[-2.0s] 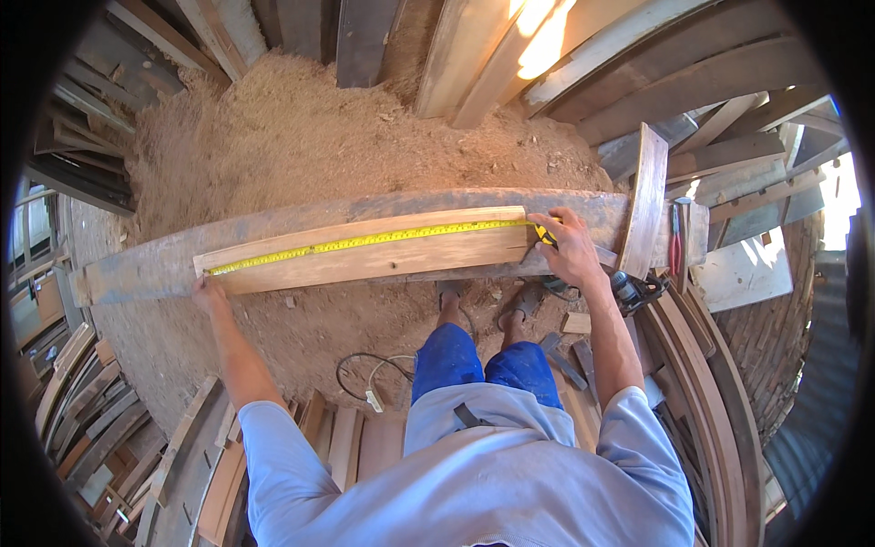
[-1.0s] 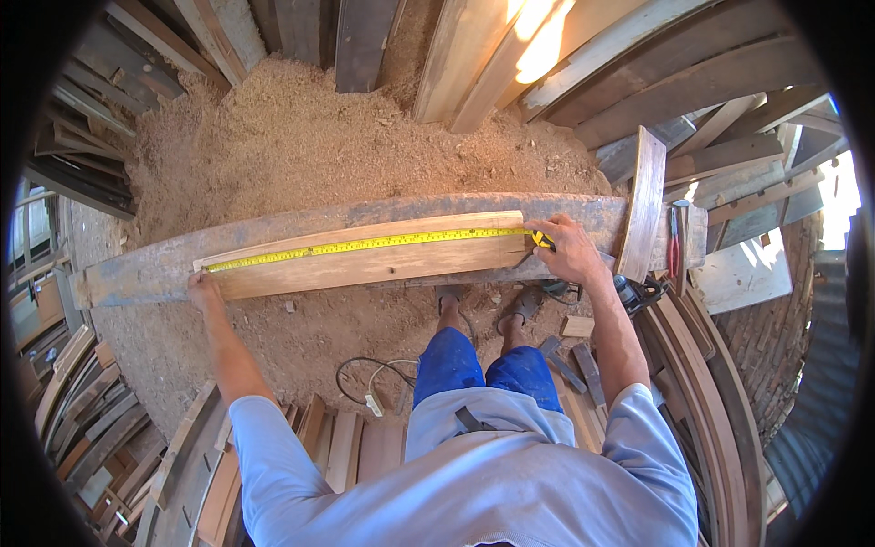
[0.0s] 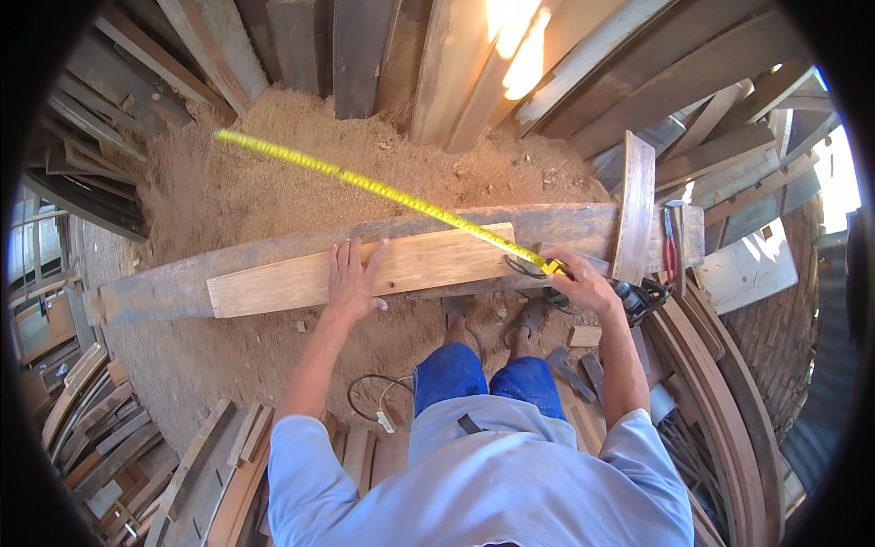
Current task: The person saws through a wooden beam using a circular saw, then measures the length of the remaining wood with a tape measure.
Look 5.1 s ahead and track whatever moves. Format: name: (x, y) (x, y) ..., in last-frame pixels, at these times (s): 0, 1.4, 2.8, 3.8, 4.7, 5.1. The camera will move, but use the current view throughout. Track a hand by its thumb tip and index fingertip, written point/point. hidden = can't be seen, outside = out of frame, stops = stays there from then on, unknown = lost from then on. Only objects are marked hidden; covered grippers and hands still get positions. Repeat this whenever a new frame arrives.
yellow and black tape measure: (555, 268) (530, 274) (546, 289) (666, 253) stops
brown wooden T-shaped saw guide: (634, 209) (634, 209) (634, 209) (634, 209) (671, 221) (605, 224)
left hand: (383, 303)/(379, 238) (368, 302)/(337, 281) (368, 301)/(354, 259) (379, 292)/(390, 234) (437, 289)/(461, 242) (481, 270)/(508, 223)
right hand: (553, 281)/(546, 260) (530, 287)/(520, 264) (547, 301)/(536, 275) (659, 255)/(683, 250) (683, 286)/(682, 272) (632, 304)/(625, 286)

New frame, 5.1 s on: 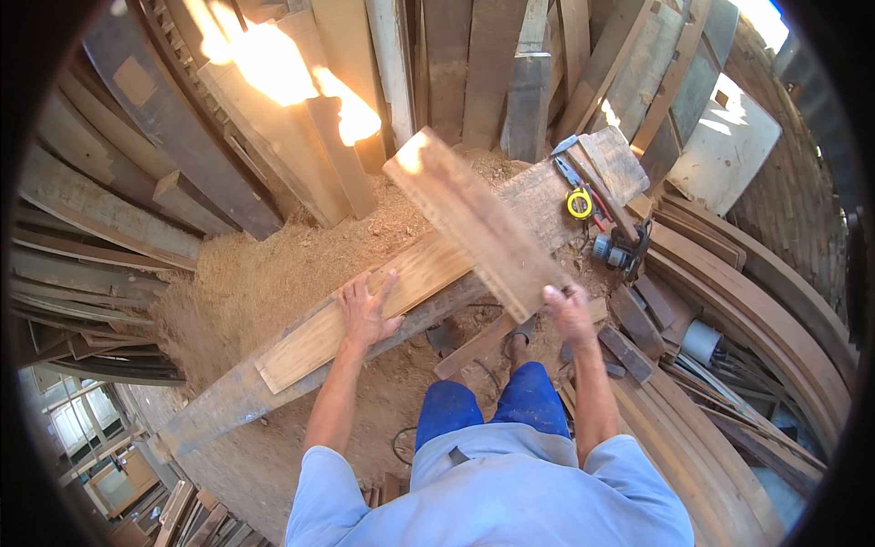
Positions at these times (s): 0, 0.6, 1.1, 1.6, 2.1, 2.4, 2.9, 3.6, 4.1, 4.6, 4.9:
yellow and black tape measure: (580, 204) (580, 204) (580, 204) (580, 204) (580, 204) (580, 204) (580, 204) (575, 201) (627, 169) stops
brown wooden T-shaped saw guide: (476, 224) (429, 213) (430, 207) stops
left hand: (398, 322)/(393, 273) (421, 333)/(418, 281) (430, 323)/(444, 290) (434, 322)/(446, 289) (435, 322)/(447, 290) (433, 323)/(448, 290) (432, 323)/(448, 290) (431, 322)/(446, 290) (423, 326)/(439, 294) (424, 327)/(439, 296) (420, 332)/(436, 301)
right hand: (548, 289)/(542, 269) (478, 276)/(478, 270) (483, 269)/(482, 259) (486, 267)/(485, 257) (488, 266)/(486, 259) (488, 265)/(486, 258) (488, 266)/(484, 258) (562, 215)/(579, 185) (618, 175)/(637, 156) (629, 182)/(650, 162) (569, 272)/(570, 278)

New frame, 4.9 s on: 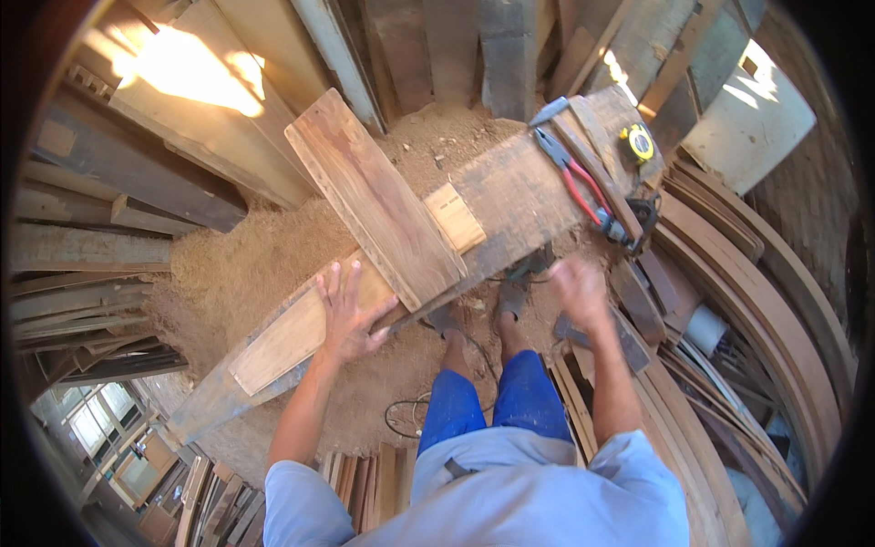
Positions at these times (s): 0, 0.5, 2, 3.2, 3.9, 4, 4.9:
teal circular saw: (528, 265) hidden (563, 372) (513, 311) (500, 313) (491, 308) (457, 302)
left hand: (381, 334)/(394, 303) (382, 347)/(390, 325) (395, 313)/(407, 280) (396, 314)/(408, 281) (396, 316)/(373, 263) stops
right hand: (553, 269)/(555, 274) (497, 287)/(505, 275) (554, 399)/(562, 385) (501, 369)/(513, 350) (491, 368)/(500, 346) (485, 365)/(493, 344) (444, 360)/(449, 339)

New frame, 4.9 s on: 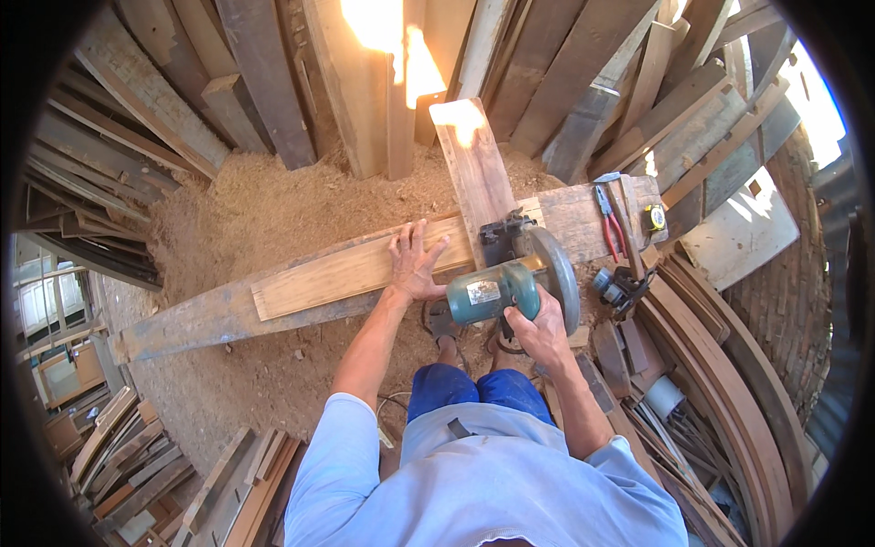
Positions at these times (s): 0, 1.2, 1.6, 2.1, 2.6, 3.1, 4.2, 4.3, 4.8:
teal circular saw: (514, 280) (509, 262) (534, 296) (565, 318) (562, 309) (561, 309) (525, 291) (520, 289) (510, 271)
left hand: (448, 289)/(445, 241) (434, 266)/(447, 239) (443, 289)/(445, 241) (437, 292)/(440, 241) (436, 292)/(440, 241) (436, 292)/(440, 242) (444, 292)/(445, 241) stops
right hand: (510, 310)/(513, 298) (503, 285)/(504, 266) (532, 324)/(537, 307) (562, 345)/(565, 332) (558, 334)/(561, 320) (558, 334)/(561, 320) (521, 319)/(529, 310) (515, 317)/(522, 306) (505, 301)/(508, 286)

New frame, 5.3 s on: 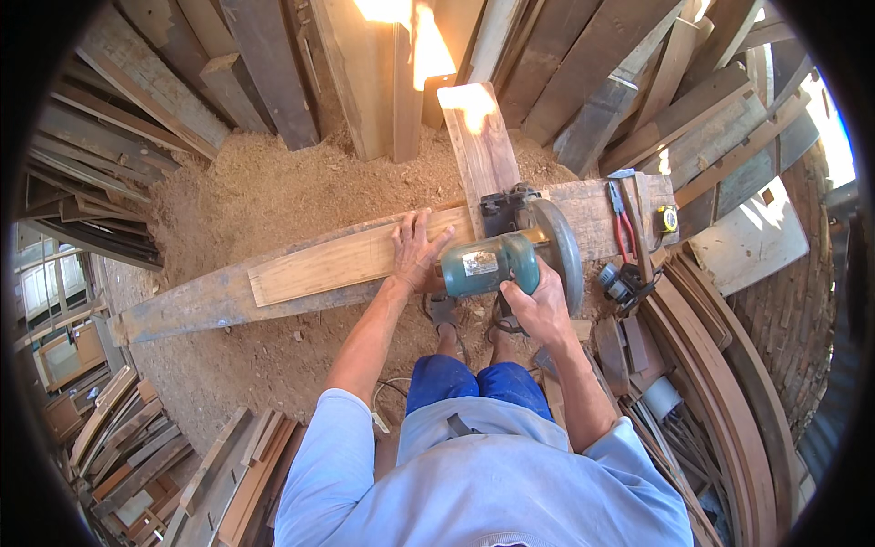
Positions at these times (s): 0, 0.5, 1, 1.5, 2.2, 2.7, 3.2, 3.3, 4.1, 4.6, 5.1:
teal circular saw: (514, 256) (512, 251) (520, 270) (561, 330) (522, 279) (514, 259) (508, 239) (509, 234) (506, 213) (499, 196) (581, 283)
right hand: (507, 285)/(509, 269) (506, 280)/(509, 264) (516, 297)/(524, 280) (555, 360)/(560, 350) (518, 311)/(523, 297) (507, 288)/(509, 272) (503, 263)/(506, 248) (503, 258)/(506, 243) (498, 234)/(502, 224) (489, 208)/(495, 195) (583, 320)/(591, 288)

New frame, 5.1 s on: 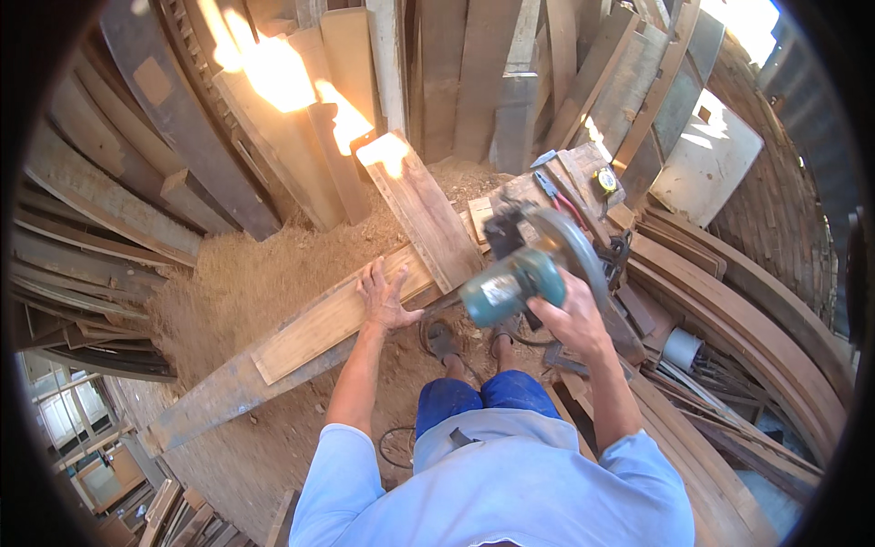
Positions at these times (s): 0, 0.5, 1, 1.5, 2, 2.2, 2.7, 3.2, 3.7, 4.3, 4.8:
brown wooden T-shaped saw guide: (421, 213) (421, 213) (421, 213) (421, 213) (421, 213) (421, 213) (421, 213) (401, 222) (239, 335) (223, 383) (238, 372)
teal circular saw: (530, 272) (580, 335) (566, 309) (547, 303) (525, 296) (515, 293) stops
small pale wood offcut: (481, 216) (481, 216) (481, 216) (481, 216) (481, 216) (481, 216) (507, 225) (221, 302) hidden hidden hidden
left hand: (417, 316)/(406, 267) (388, 322)/(399, 280) (381, 333)/(386, 293) (388, 328)/(389, 292) (402, 330)/(393, 294) (397, 337)/(397, 297) (411, 330)/(409, 288) (403, 304)/(387, 275) (271, 385)/(257, 379) (271, 397)/(255, 394) (368, 330)/(341, 309)
right hand: (535, 303)/(537, 273) (571, 340)/(577, 331) (551, 318)/(552, 310) (520, 302)/(522, 299) (515, 319)/(517, 317) (520, 286)/(524, 280) (519, 214)/(519, 201) (328, 292)/(321, 275) (546, 221)/(556, 210) (589, 223)/(603, 212) (587, 186)/(606, 167)

